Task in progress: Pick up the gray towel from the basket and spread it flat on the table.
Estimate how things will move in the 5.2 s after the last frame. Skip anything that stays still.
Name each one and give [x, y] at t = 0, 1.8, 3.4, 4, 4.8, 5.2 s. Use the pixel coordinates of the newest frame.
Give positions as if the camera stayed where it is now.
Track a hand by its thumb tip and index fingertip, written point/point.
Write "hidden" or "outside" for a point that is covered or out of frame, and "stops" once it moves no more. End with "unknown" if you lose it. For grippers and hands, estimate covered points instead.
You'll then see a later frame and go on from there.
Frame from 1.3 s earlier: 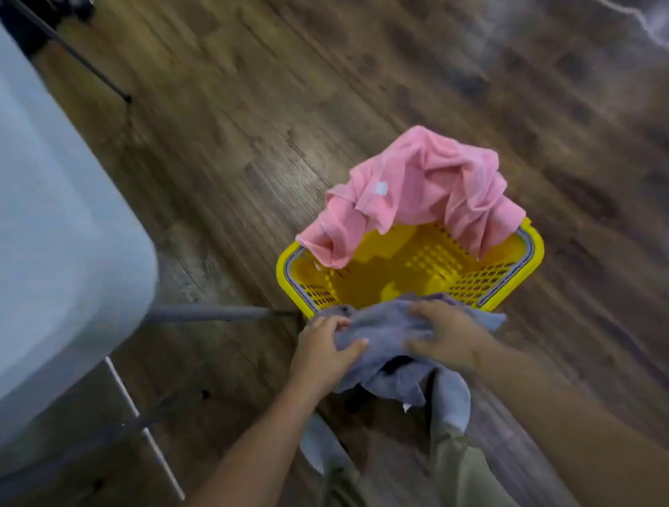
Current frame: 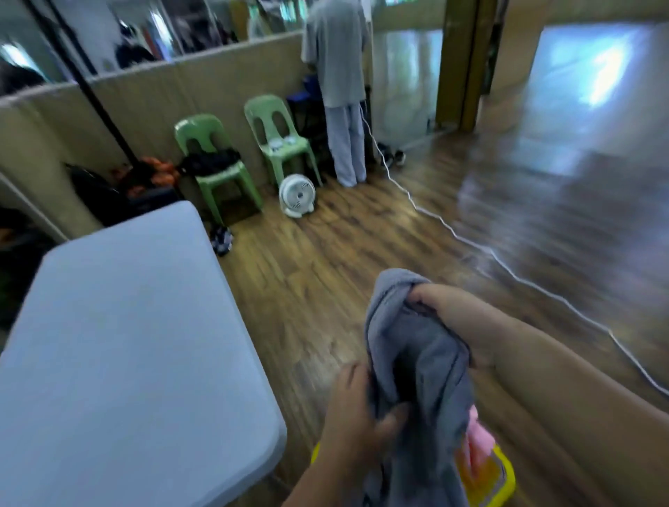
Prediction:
gray towel: [420, 382] outside outside outside [46, 403] [57, 432]
left hand: [402, 405]/[390, 382] outside outside outside outside outside
right hand: [398, 299]/[393, 313] outside outside [116, 157]/[102, 153] [245, 436]/[243, 430] outside

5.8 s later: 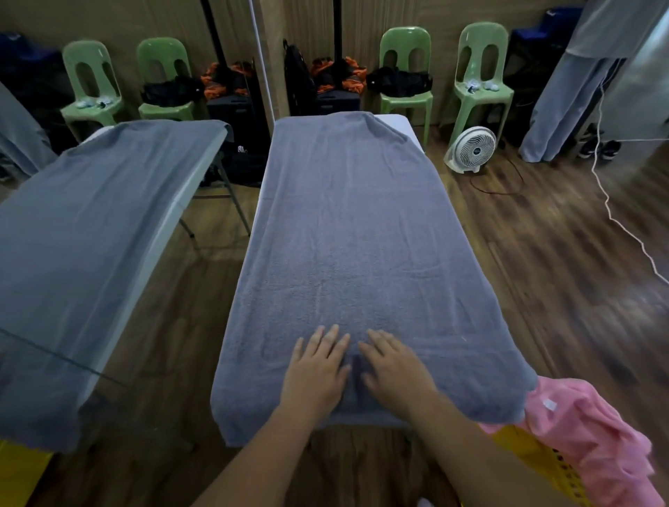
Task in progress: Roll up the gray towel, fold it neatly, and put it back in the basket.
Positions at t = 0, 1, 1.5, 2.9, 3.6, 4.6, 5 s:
gray towel: [361, 272] [362, 268] [362, 259] [366, 243] [361, 236] [359, 224] [357, 224]
left hand: [345, 368]/[341, 341] [335, 410]/[332, 374] [324, 374]/[325, 367] [235, 346]/[232, 340] [274, 363]/[280, 361] [260, 322]/[265, 330] [253, 309]/[254, 300]
right hand: [366, 376]/[366, 350] [443, 405]/[436, 378] [432, 363]/[435, 366] [531, 329]/[538, 334] [465, 347]/[459, 349] [478, 319]/[478, 324] [461, 301]/[458, 297]

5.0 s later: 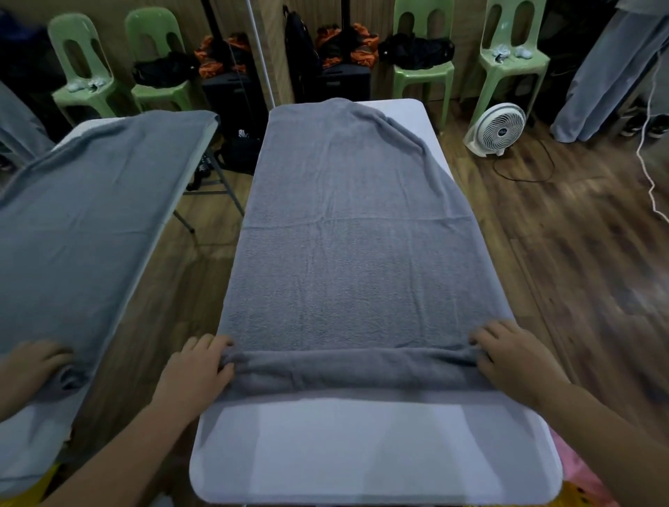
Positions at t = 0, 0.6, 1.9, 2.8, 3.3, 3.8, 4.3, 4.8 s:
gray towel: [355, 261] [353, 257] [357, 264] [353, 262] [354, 274] [355, 275] [346, 284] [342, 299]
left hand: [231, 367]/[234, 353] [236, 359]/[243, 366] [237, 363]/[245, 345] [250, 357]/[253, 327] [248, 348]/[254, 345] [276, 358]/[279, 346] [280, 353]/[276, 344] [273, 367]/[267, 371]
right hand: [481, 362]/[477, 355] [487, 363]/[481, 359] [499, 365]/[490, 338] [482, 340]/[480, 321] [493, 343]/[507, 344] [432, 367]/[425, 344] [429, 340]/[436, 339] [450, 363]/[464, 368]

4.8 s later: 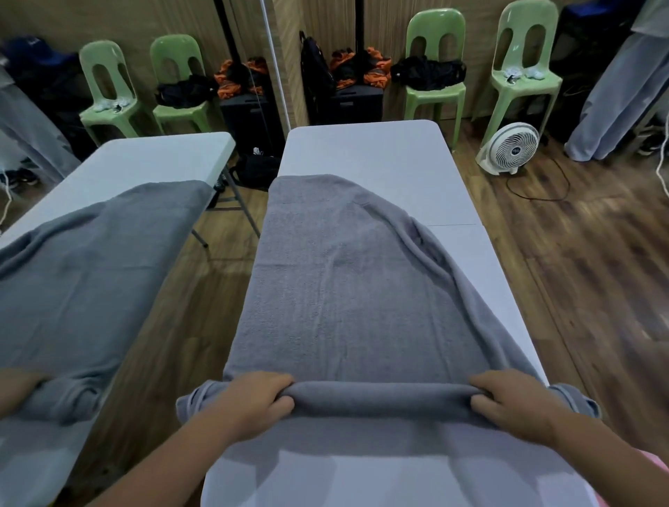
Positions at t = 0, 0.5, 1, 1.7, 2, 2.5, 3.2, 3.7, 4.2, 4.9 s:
gray towel: [361, 324] [366, 318] [355, 332] [354, 298] [379, 300] [380, 295] [378, 308] [394, 294] [392, 286] [389, 266]
left hand: [289, 395]/[283, 399] [287, 419]/[287, 378] [284, 378]/[276, 385] [390, 332]/[384, 315] [396, 239]/[403, 226] [385, 237]/[389, 237] [384, 261]/[380, 256] [410, 229]/[412, 224] [389, 239]/[383, 236] [398, 232]/[394, 219]
right hand: [476, 397]/[492, 402] [467, 414]/[466, 383] [485, 384]/[495, 382] [432, 315]/[433, 305] [443, 245]/[449, 252] [438, 252]/[442, 251] [446, 265]/[443, 265] [515, 245]/[510, 249] [454, 244]/[463, 247] [438, 255]/[441, 238]

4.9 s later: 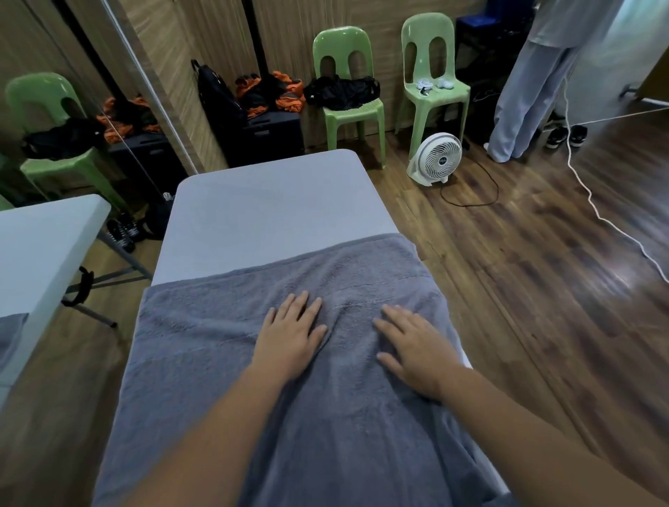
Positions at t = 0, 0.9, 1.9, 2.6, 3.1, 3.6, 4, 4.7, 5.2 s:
gray towel: [319, 376] [301, 360] [299, 394] [303, 464] outside [288, 491] outside outside [299, 489]
left hand: [324, 325]/[318, 300] [200, 306]/[184, 287] [292, 412]/[284, 371] outside/[225, 479] outside outside outside outside outside
right hand: [381, 351]/[382, 319] [359, 270]/[367, 248] [310, 419]/[309, 373] [434, 470]/[429, 409] outside outside outside outside outside/[424, 502]

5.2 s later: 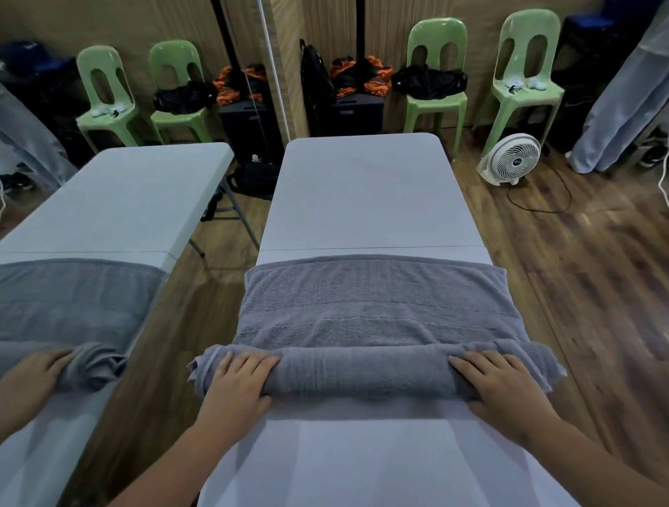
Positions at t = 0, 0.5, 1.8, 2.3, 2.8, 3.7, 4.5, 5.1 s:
gray towel: [374, 343] [369, 342] [372, 332] [372, 320] [373, 363] [418, 257] outside outside
left hand: [266, 404]/[275, 368] [274, 344]/[273, 342] [281, 328]/[279, 308] [287, 345]/[262, 348] [408, 396]/[400, 415] [386, 270]/[400, 209] outside outside
right hand: [471, 407]/[457, 372] [461, 338]/[459, 336] [464, 344]/[447, 312] [460, 359]/[467, 335] [386, 410]/[398, 336] [459, 285]/[455, 237] outside outside

